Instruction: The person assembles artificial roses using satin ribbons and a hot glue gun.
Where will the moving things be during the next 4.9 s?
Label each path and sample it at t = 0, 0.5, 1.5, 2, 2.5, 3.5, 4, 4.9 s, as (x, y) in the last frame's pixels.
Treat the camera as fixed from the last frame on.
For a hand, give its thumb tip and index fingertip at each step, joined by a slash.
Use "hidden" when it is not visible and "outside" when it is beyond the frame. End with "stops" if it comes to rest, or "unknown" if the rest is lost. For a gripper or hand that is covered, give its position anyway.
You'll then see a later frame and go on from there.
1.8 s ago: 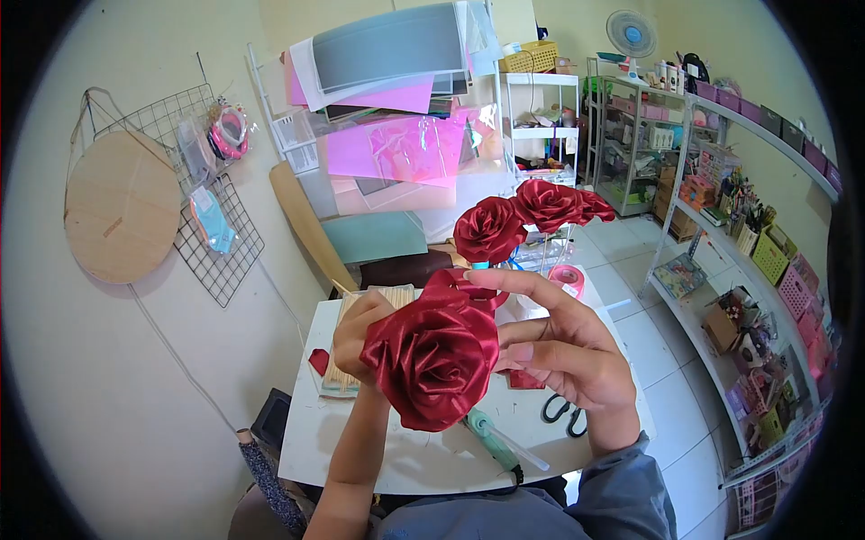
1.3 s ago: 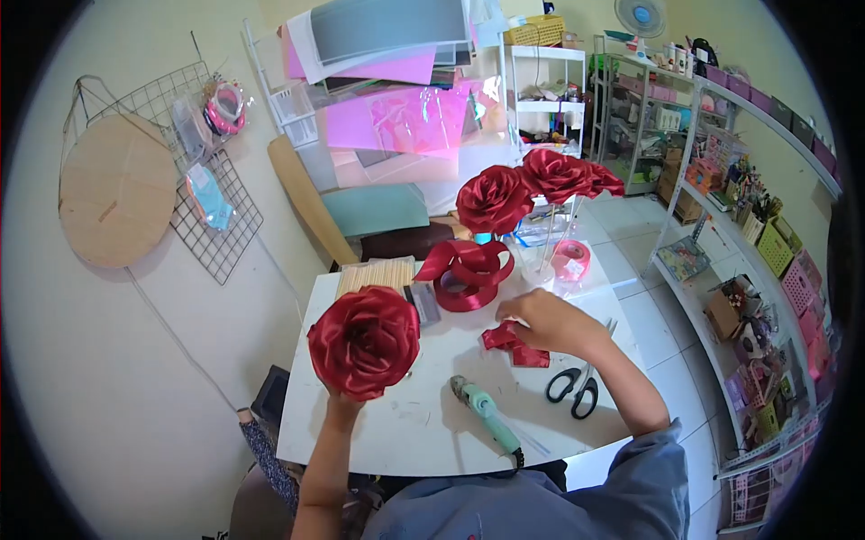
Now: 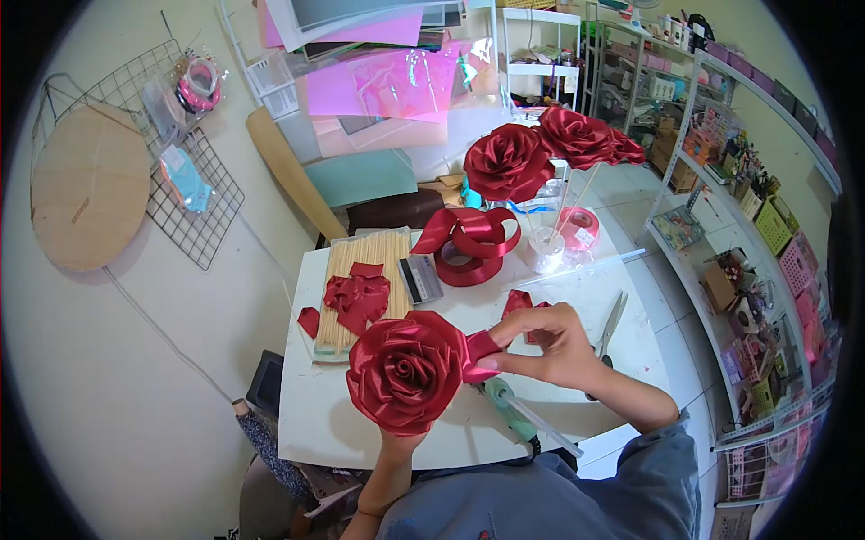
red satin rose on a wooden skewer: (406, 370) (365, 361) (395, 397) (389, 404) (367, 401) (351, 375) (397, 344) (458, 388)
mint green hot glue gun: (510, 408) (495, 390) (536, 392) (535, 390) (531, 393) (500, 374) (512, 407) (512, 407)
red satin petal: (480, 356) (439, 343) (458, 368) (449, 374) (435, 369) (426, 352) (462, 361) (475, 323)
left hand: (447, 388)/(405, 348) (417, 362)/(383, 338) (403, 364)/(390, 346) (392, 364)/(383, 348) (380, 380)/(372, 367) (389, 366)/(371, 347) (441, 364)/(406, 328) (466, 420)/(449, 364)
right hand: (492, 364)/(484, 343) (509, 426)/(511, 380) (498, 425)/(511, 400) (497, 423)/(513, 405) (496, 425)/(511, 409) (489, 403)/(498, 387) (560, 382)/(556, 352) (495, 385)/(469, 368)

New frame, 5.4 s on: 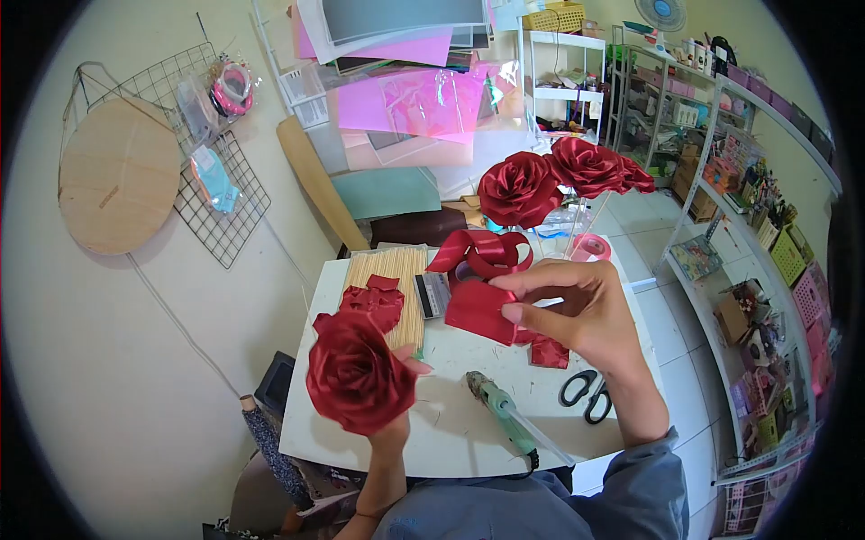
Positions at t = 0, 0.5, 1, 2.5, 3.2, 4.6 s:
red satin rose on a wooden skewer: (359, 373) (377, 439) (385, 442) (387, 433) (368, 429) (434, 358)
red satin petal: (481, 310) (430, 386) (418, 403) (415, 409) (404, 423) hidden
left hand: (404, 376)/(399, 348) (411, 396)/(409, 366) (406, 375)/(402, 342) (399, 355)/(389, 312) (404, 354)/(396, 307) (429, 348)/(423, 284)
right hand: (513, 312)/(502, 281) (464, 409)/(485, 403) (451, 425)/(472, 420) (443, 441)/(464, 436) (449, 453)/(424, 437) (475, 403)/(535, 299)

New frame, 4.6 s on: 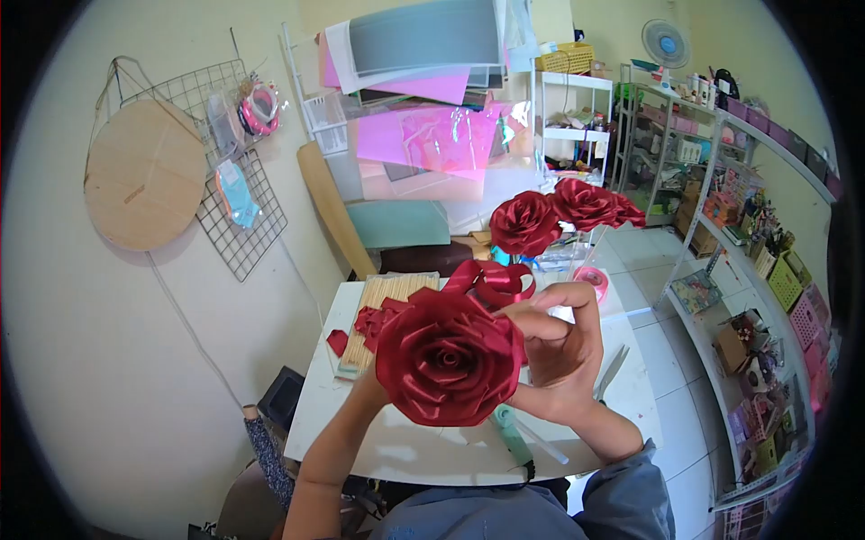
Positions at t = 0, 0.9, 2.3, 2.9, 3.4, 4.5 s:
red satin rose on a wooden skewer: (449, 358) (518, 262) (477, 297) (487, 272) (492, 282) (477, 273)
left hand: (442, 355)/(439, 300) (502, 308)/(507, 285) (504, 310)/(489, 262) (501, 302)/(473, 253) (513, 321)/(490, 271) (490, 296)/(475, 258)
right hand: (484, 389)/(533, 302) (543, 301)/(599, 197) (484, 334)/(562, 220) (491, 307)/(571, 209) (498, 305)/(578, 205) (496, 302)/(573, 217)

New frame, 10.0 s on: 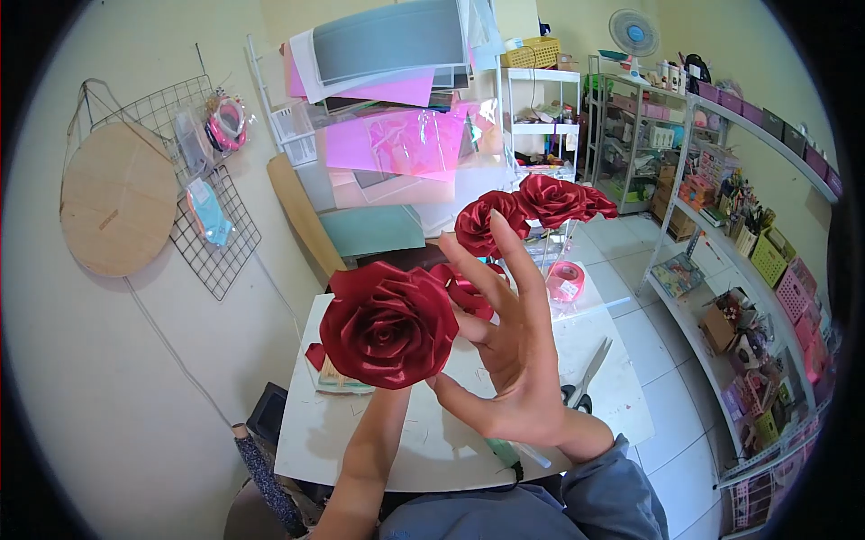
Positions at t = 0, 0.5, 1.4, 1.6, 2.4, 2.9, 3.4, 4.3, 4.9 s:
red satin rose on a wooden skewer: hidden hidden (385, 356) (353, 336) (355, 331) (369, 331) (400, 337) (409, 344) (412, 348)
red satin petal: hidden hidden (526, 363) (520, 364) (499, 365) (500, 377) stops
right hand: (441, 372)/(504, 220) (464, 363)/(502, 218) (536, 378)/(535, 356) (534, 363)/(534, 351) (529, 369)/(509, 353) (527, 361)/(511, 326) (430, 378)/(425, 347) (449, 374)/(439, 352) (454, 378)/(442, 363)

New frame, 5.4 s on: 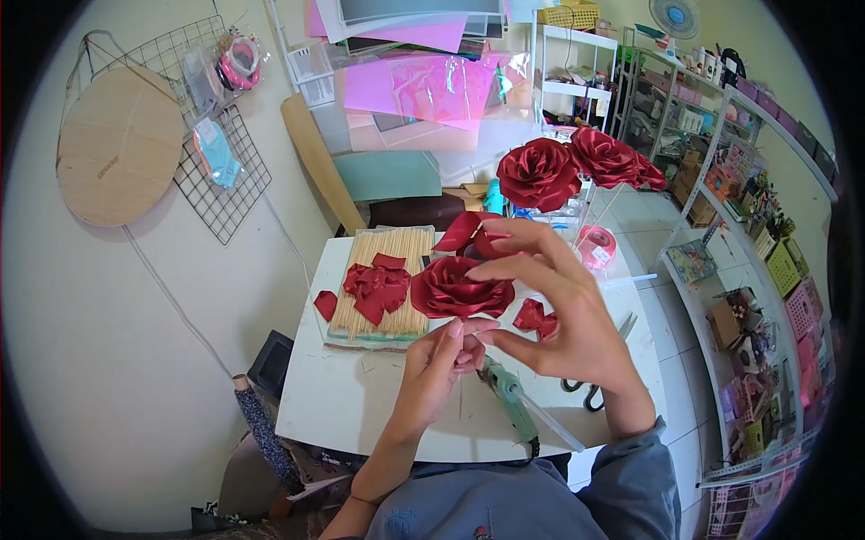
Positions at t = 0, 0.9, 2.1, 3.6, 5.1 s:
red satin rose on a wooden skewer: (462, 288) (430, 291) (443, 392) (364, 337) (376, 380)
mint green hot glue gun: (508, 397) (508, 397) (508, 397) (537, 401) (516, 386)
red satin petal: (546, 347) (546, 347) (552, 333) (460, 338) (480, 342)
left hand: (455, 320)/(493, 324) (443, 331)/(470, 313) (438, 392)/(443, 359) (432, 344)/(422, 326) (450, 359)/(438, 345)
right hand: (494, 333)/(484, 283) (568, 316)/(561, 282) (553, 350)/(559, 309) (507, 425)/(519, 402) (490, 414)/(501, 397)

